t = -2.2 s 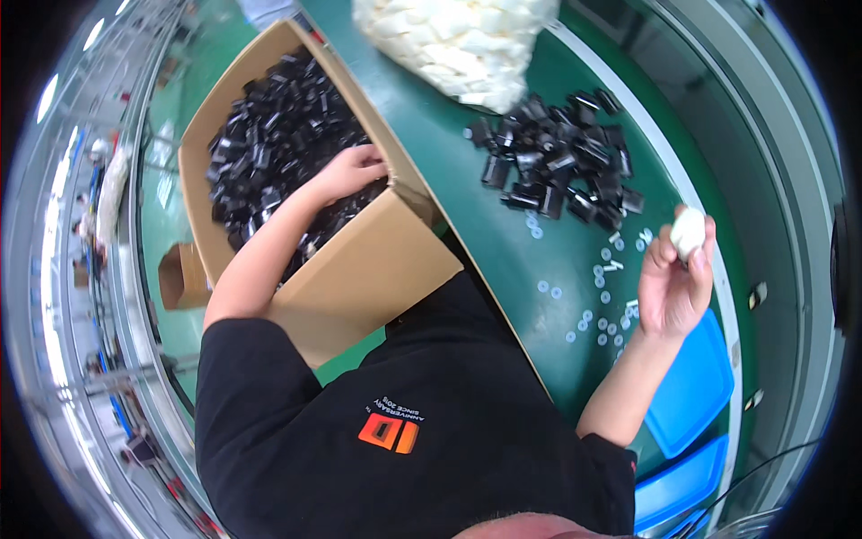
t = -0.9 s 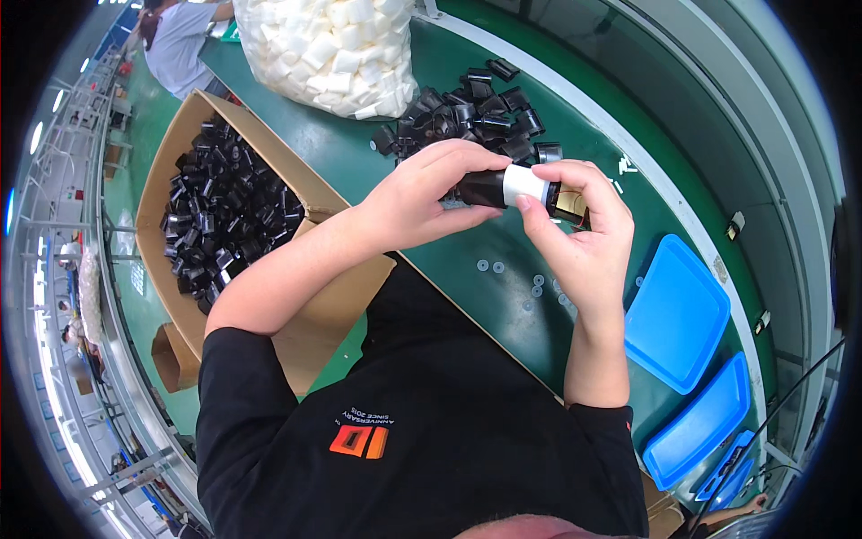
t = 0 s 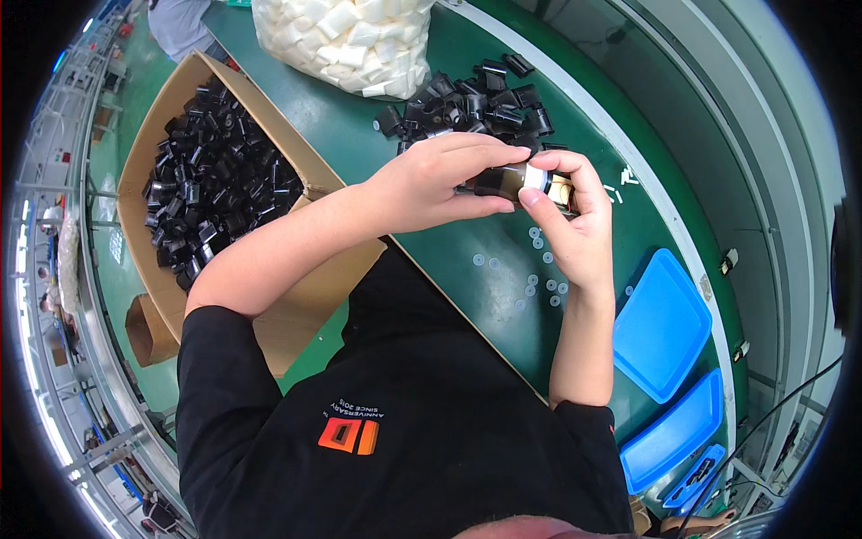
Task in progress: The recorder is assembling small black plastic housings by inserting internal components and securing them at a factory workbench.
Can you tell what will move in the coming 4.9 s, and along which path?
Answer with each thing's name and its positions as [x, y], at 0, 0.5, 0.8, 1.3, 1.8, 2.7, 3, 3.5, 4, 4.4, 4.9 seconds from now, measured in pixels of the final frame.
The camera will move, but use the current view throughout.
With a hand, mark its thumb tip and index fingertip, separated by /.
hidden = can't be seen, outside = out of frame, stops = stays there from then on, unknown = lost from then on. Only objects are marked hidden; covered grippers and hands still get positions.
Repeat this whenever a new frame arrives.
white foam core with gold and black base: [547, 186] hidden hidden hidden hidden hidden hidden hidden [503, 152] [504, 151] [513, 154]
black plastic housing: [500, 179] [530, 210] [539, 227] [537, 223] [535, 218] [539, 217] [534, 200] [522, 166] stops
left hand: [501, 211]/[529, 154] [531, 240]/[550, 176] [535, 255]/[557, 190] [537, 253]/[561, 188] [537, 243]/[551, 183] [540, 246]/[559, 186] [536, 229]/[558, 168] [521, 201]/[528, 91] [530, 221]/[510, 114] [535, 223]/[504, 112] [532, 231]/[525, 129]
right hand: [525, 194]/[536, 164] [546, 194]/[536, 166] [551, 203]/[538, 188] [554, 197]/[543, 182] [546, 195]/[540, 182] [565, 191]/[543, 187] [565, 200]/[542, 174] [529, 188]/[522, 132] [549, 188]/[512, 142] [549, 181]/[511, 142] [534, 197]/[520, 143]

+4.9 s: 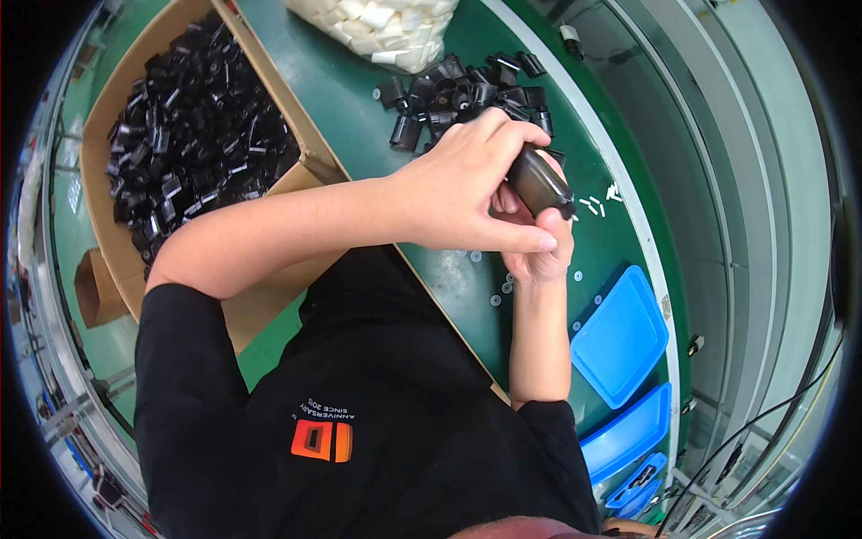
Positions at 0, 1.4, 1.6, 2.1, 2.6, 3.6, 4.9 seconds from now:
white foam core with gold and black base: [531, 170] [530, 185] [649, 188] [678, 235] [707, 320] stops
black plastic housing: [541, 185] [500, 175] [633, 178] [676, 225] [708, 315] stops
white foam core with gold and black base: [571, 39] [571, 39] [571, 39] [571, 39] [571, 39] [681, 211] [553, 180]
black plastic housing: hidden hidden hidden hidden hidden [210, 177] [508, 157]
left hand: [528, 246]/[542, 141] [506, 175]/[524, 159] [501, 176]/[525, 147] [507, 144]/[544, 113] [240, 123]/[254, 102] [216, 195]/[209, 173] [505, 186]/[531, 144]
right hand: [541, 217]/[531, 151] [547, 179]/[546, 165] [619, 170]/[616, 160] [676, 231]/[683, 233] [613, 103]/[635, 97] [680, 228]/[665, 198] [543, 200]/[565, 170]

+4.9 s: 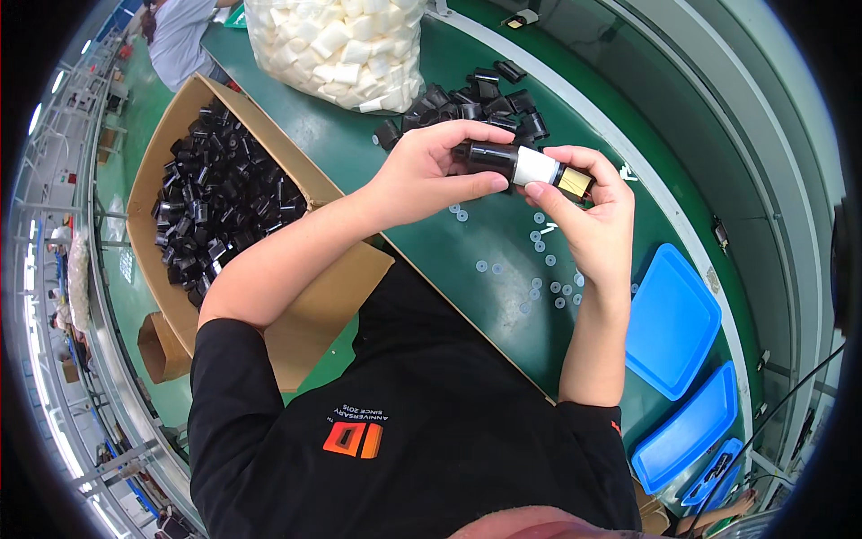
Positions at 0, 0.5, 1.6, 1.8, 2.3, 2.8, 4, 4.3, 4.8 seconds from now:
white foam core with gold and black base: [554, 174] [550, 179] [524, 179] [522, 180] [543, 180] [544, 181] [542, 162] hidden hidden
black plastic housing: [490, 159] [492, 165] [470, 150] [466, 148] [487, 162] [491, 168] [513, 159] [531, 197] [545, 212]
left hand: [495, 186]/[509, 141] [498, 191]/[512, 150] [486, 186]/[484, 132] [484, 184]/[482, 129] [493, 182]/[505, 141] [498, 192]/[514, 161] [502, 193]/[517, 133] [512, 221]/[537, 161] [531, 238]/[550, 178]
right hand: [533, 188]/[546, 154] [531, 193]/[541, 165] [529, 184]/[525, 151] [521, 188]/[518, 152] [529, 189]/[539, 165] [526, 190]/[537, 167] [543, 169]/[542, 140] [544, 190]/[528, 154] [556, 193]/[543, 173]

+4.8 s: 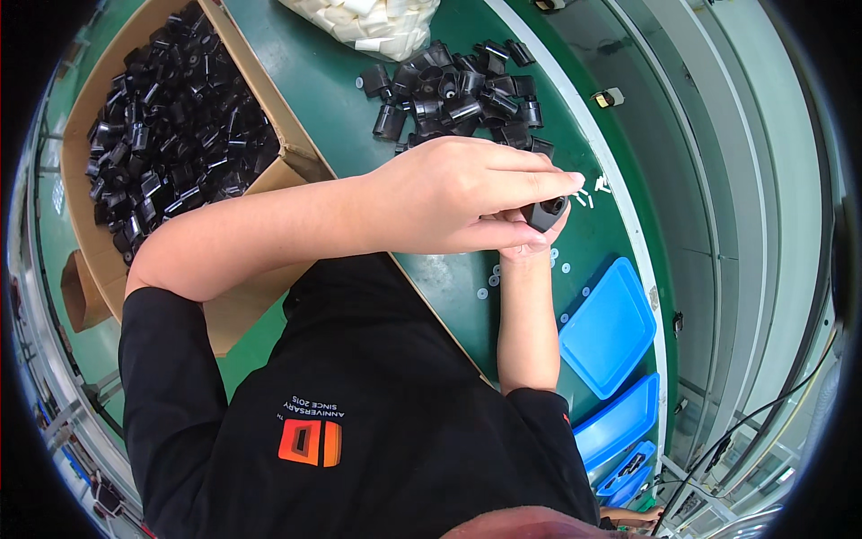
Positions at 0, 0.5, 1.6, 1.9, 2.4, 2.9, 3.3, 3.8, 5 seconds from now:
white foam core with gold and black base: hidden hidden hidden [531, 146] [516, 145] [519, 148] hidden hidden [717, 282]
black plastic housing: [545, 212] [546, 212] [566, 175] [549, 161] [532, 159] [530, 160] [725, 287] [719, 391] [715, 280]
bunch of small white sticks: [599, 186] [599, 186] [599, 186] [599, 186] [599, 186] [599, 186] [599, 186] [599, 186] [578, 188]
left hand: [535, 237]/[574, 185] [536, 238]/[574, 184] [509, 192]/[564, 133] [526, 216]/[520, 92] [520, 211]/[521, 99] [516, 210]/[527, 111] [497, 211]/[520, 116] [499, 232]/[524, 141] [508, 202]/[520, 193]
right hand: [554, 193]/[544, 169] [549, 188]/[538, 169] [518, 188]/[532, 120] [549, 185]/[513, 122] [553, 184]/[507, 130] [524, 188]/[505, 126] [492, 187]/[503, 125] [484, 216]/[502, 155] [563, 200]/[573, 175]

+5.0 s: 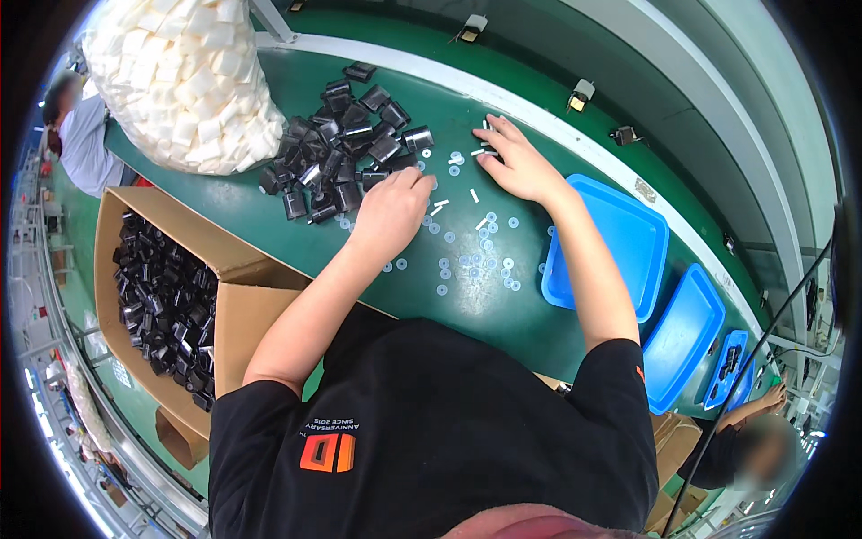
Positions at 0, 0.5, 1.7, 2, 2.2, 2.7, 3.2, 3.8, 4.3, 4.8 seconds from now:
bunch of small white sticks: [485, 140] [483, 158] [501, 159] [413, 213] hidden hidden hidden [429, 201] [414, 193] [431, 205]
left hand: [422, 198]/[429, 184] [430, 190]/[434, 180] [412, 177]/[439, 184] [417, 190]/[437, 193] [418, 216]/[430, 218] [442, 221]/[433, 204] [441, 221]/[436, 210] [453, 200]/[444, 203] [424, 172]/[426, 187] [430, 178]/[443, 186]
right hand: [480, 159]/[478, 130] [488, 175]/[477, 166] [496, 160]/[494, 158] [431, 196]/[427, 185] [462, 131]/[464, 119] [492, 140]/[487, 128] [495, 192]/[490, 170] [489, 188]/[485, 180] stops

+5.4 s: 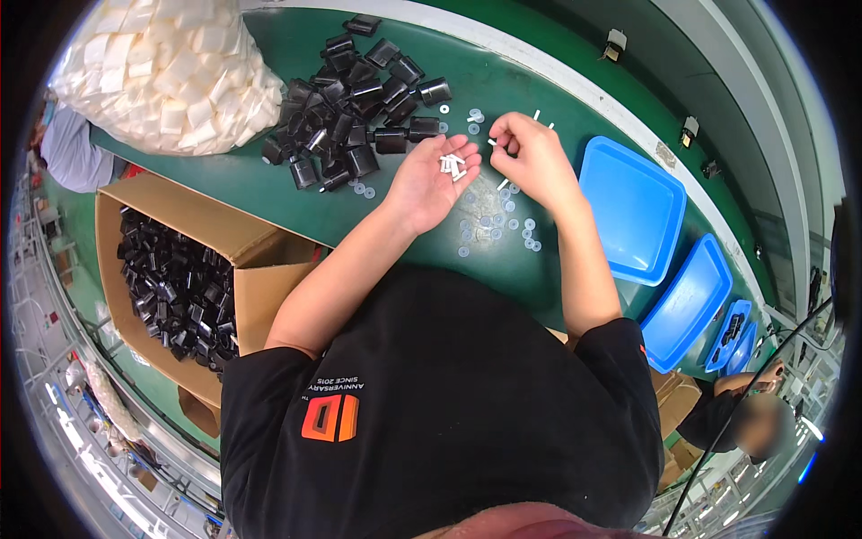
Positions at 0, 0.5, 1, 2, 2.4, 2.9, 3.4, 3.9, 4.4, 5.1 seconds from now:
bunch of small white sticks: [453, 166] [446, 172] [465, 182] [464, 177] [463, 175] [457, 158] hidden hidden hidden [434, 179]
left hand: [443, 133]/[462, 141] [439, 142]/[447, 154] [461, 155]/[473, 162] [488, 158]/[477, 162] [467, 147]/[468, 163] [450, 128]/[471, 136] [443, 155]/[447, 157] [451, 171]/[442, 163] [442, 167]/[441, 164] [439, 138]/[443, 157]
right hand: [501, 152]/[499, 140] [508, 193]/[500, 185] [523, 173]/[516, 163] [546, 128]/[538, 118] [545, 138]/[542, 133] [515, 153]/[509, 141] [539, 155]/[530, 143] [516, 154]/[510, 137] [518, 171]/[515, 161] [440, 183]/[437, 171]

